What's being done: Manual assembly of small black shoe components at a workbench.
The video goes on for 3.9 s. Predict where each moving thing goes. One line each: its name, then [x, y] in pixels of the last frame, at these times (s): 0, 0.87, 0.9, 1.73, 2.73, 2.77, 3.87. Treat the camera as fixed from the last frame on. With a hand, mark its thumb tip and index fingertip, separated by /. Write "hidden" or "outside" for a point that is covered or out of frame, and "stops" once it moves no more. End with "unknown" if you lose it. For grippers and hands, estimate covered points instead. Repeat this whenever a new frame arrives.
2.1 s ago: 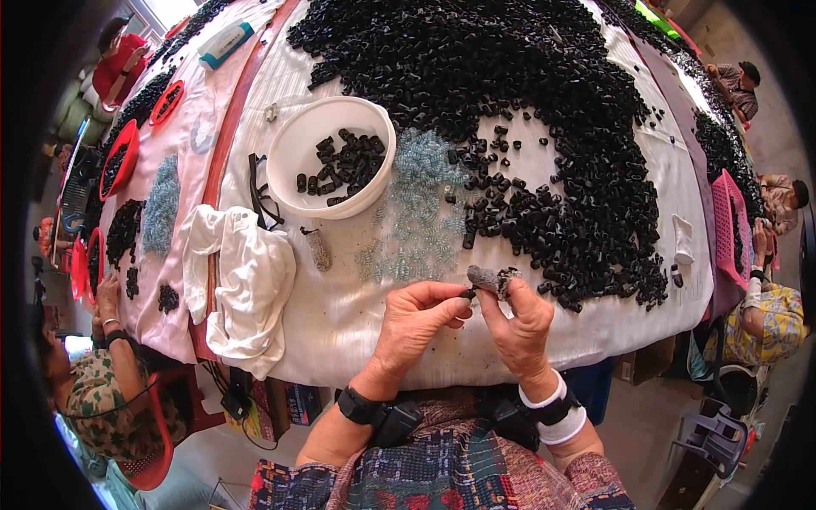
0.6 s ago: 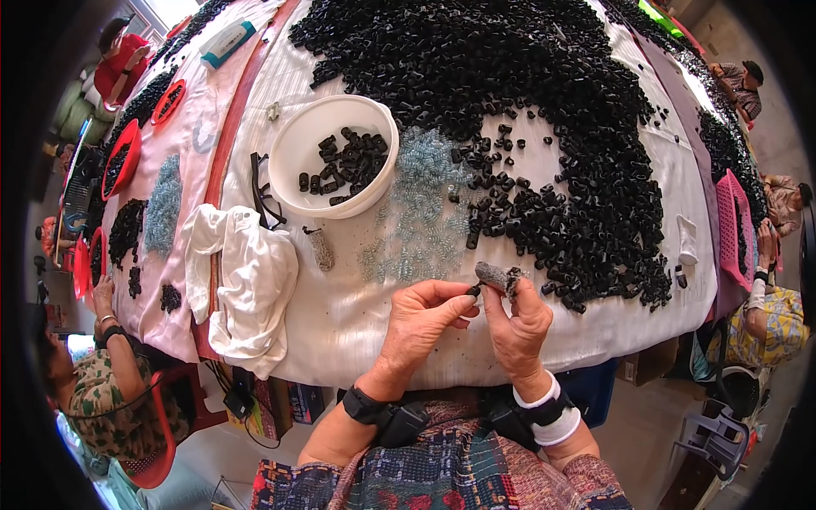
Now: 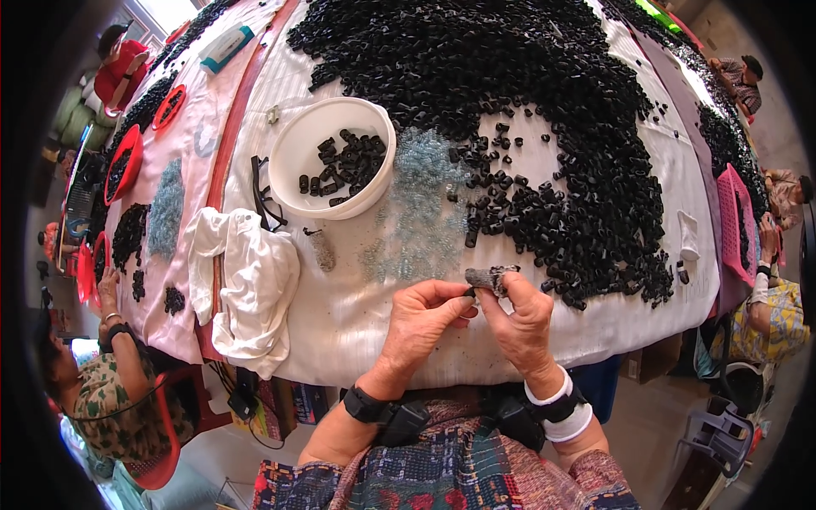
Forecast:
right hand: [483, 290]/[490, 280] [484, 291]/[491, 279] [483, 291]/[490, 279] [463, 305]/[478, 287] [461, 311]/[483, 304] [461, 312]/[483, 304] [486, 296]/[488, 290]

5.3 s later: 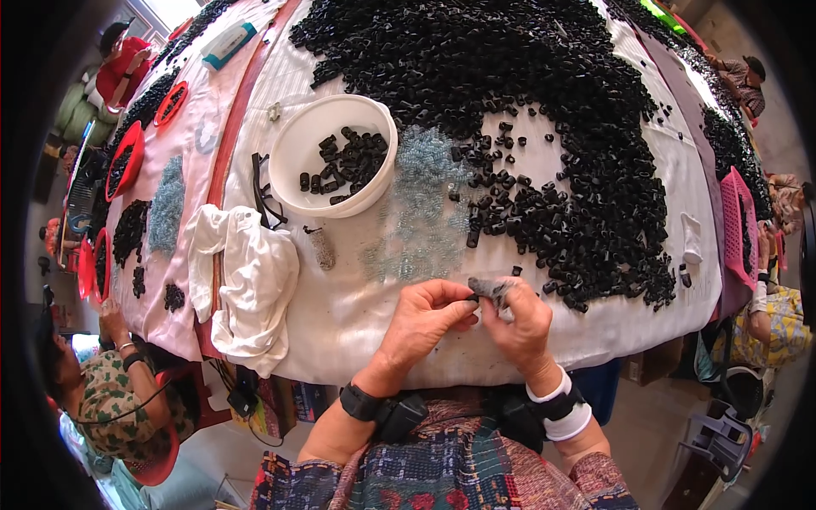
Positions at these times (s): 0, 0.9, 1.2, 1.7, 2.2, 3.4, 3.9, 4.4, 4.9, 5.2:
small black plastic component: [474, 298] [477, 296] [477, 297] [486, 306] [485, 299] [484, 301] [480, 301] [483, 311] stops
right hand: [487, 298]/[493, 288] [489, 297]/[496, 288] [489, 298]/[493, 288] [491, 300]/[497, 288] [498, 293]/[501, 283] [493, 299]/[499, 290] [480, 316]/[491, 287] [472, 314]/[488, 297] [474, 316]/[494, 306] [475, 314]/[496, 307]

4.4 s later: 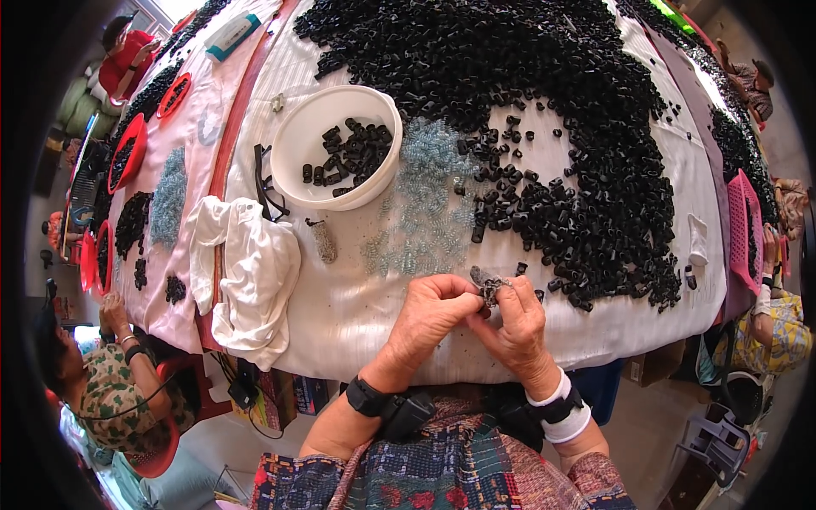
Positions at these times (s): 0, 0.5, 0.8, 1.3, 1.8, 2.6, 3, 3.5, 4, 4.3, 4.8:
right hand: [474, 310]/[490, 293] [476, 312]/[495, 303] [476, 310]/[497, 303] [475, 312]/[493, 304] [474, 312]/[494, 305] [474, 307]/[494, 306] [475, 310]/[495, 305] [478, 311]/[498, 302] [501, 298]/[499, 281] [498, 295]/[498, 278] [494, 302]/[493, 278]

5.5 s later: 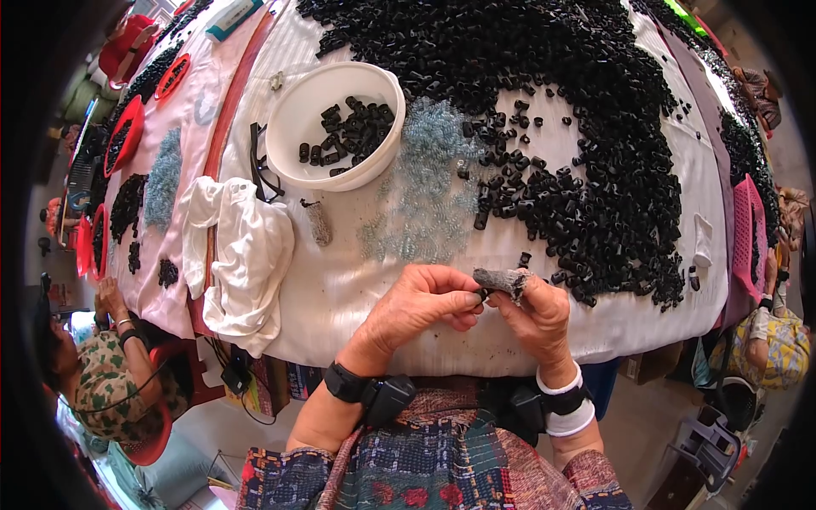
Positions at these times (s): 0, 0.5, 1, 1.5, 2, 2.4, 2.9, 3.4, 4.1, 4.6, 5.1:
small black plastic component: [483, 295] [484, 288] [484, 290] [484, 296] [483, 298] [484, 293] [485, 294] [468, 265] hidden hidden hidden
left hand: [473, 296]/[478, 292] [476, 289]/[480, 287] [476, 285]/[479, 284] [479, 285]/[482, 289] [475, 289]/[478, 290] [474, 284]/[478, 286] [477, 289]/[479, 288] [457, 270]/[461, 264] [344, 179]/[355, 176] [428, 266]/[436, 263] [430, 281]/[438, 284]
right hand: [493, 299]/[495, 281] [490, 300]/[496, 274] [469, 302]/[487, 279] [474, 300]/[492, 288] [474, 300]/[494, 293] [478, 297]/[497, 294] [469, 299]/[491, 289] [496, 292]/[515, 269] [516, 261]/[509, 239] [502, 280]/[494, 261] [482, 282]/[470, 266]

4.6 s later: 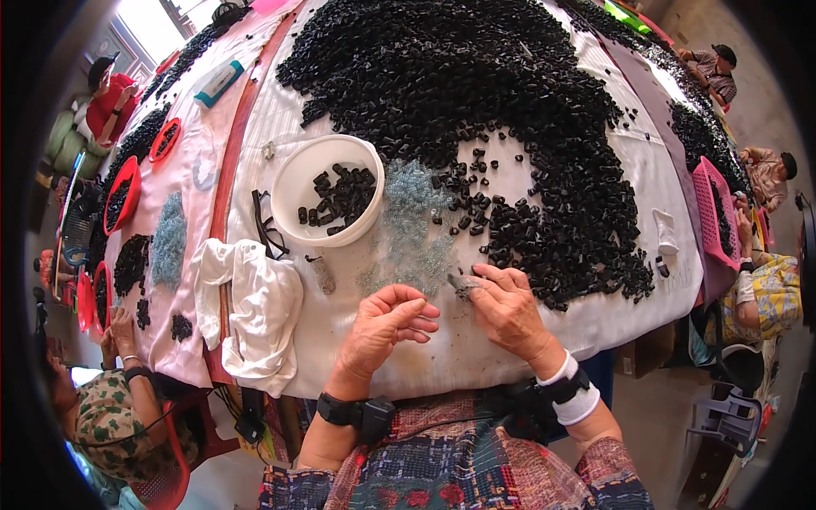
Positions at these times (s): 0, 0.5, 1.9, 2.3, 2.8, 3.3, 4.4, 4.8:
small black plastic component: hidden hidden [477, 297] [464, 322] [433, 311] [445, 307] [459, 312] [453, 321]
left hand: [416, 300]/[423, 298] [420, 312]/[427, 315] [432, 314]/[439, 311] [449, 319]/[457, 313] [423, 316]/[428, 304] [439, 316]/[442, 303] [454, 323]/[455, 311] [447, 330]/[449, 319]
right hand: [481, 304]/[472, 289] [464, 308]/[452, 296] [481, 302]/[483, 284] [474, 327]/[477, 300] [485, 308]/[482, 294] [479, 314]/[479, 298] [491, 315]/[487, 296] [520, 300]/[519, 287]

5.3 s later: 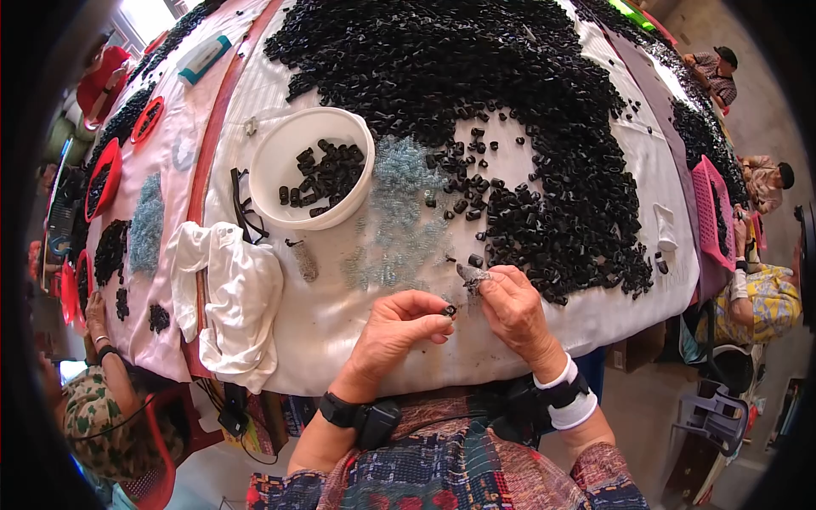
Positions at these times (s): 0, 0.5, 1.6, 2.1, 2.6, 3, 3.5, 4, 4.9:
left hand: [443, 319]/[445, 309] [451, 316]/[452, 304] [457, 317]/[456, 308] stops
right hand: [485, 294]/[480, 282] [476, 307]/[474, 293] [474, 312]/[475, 297] [474, 306]/[475, 295] [477, 304]/[480, 290] [475, 307]/[482, 301] [481, 313]/[482, 304] stops

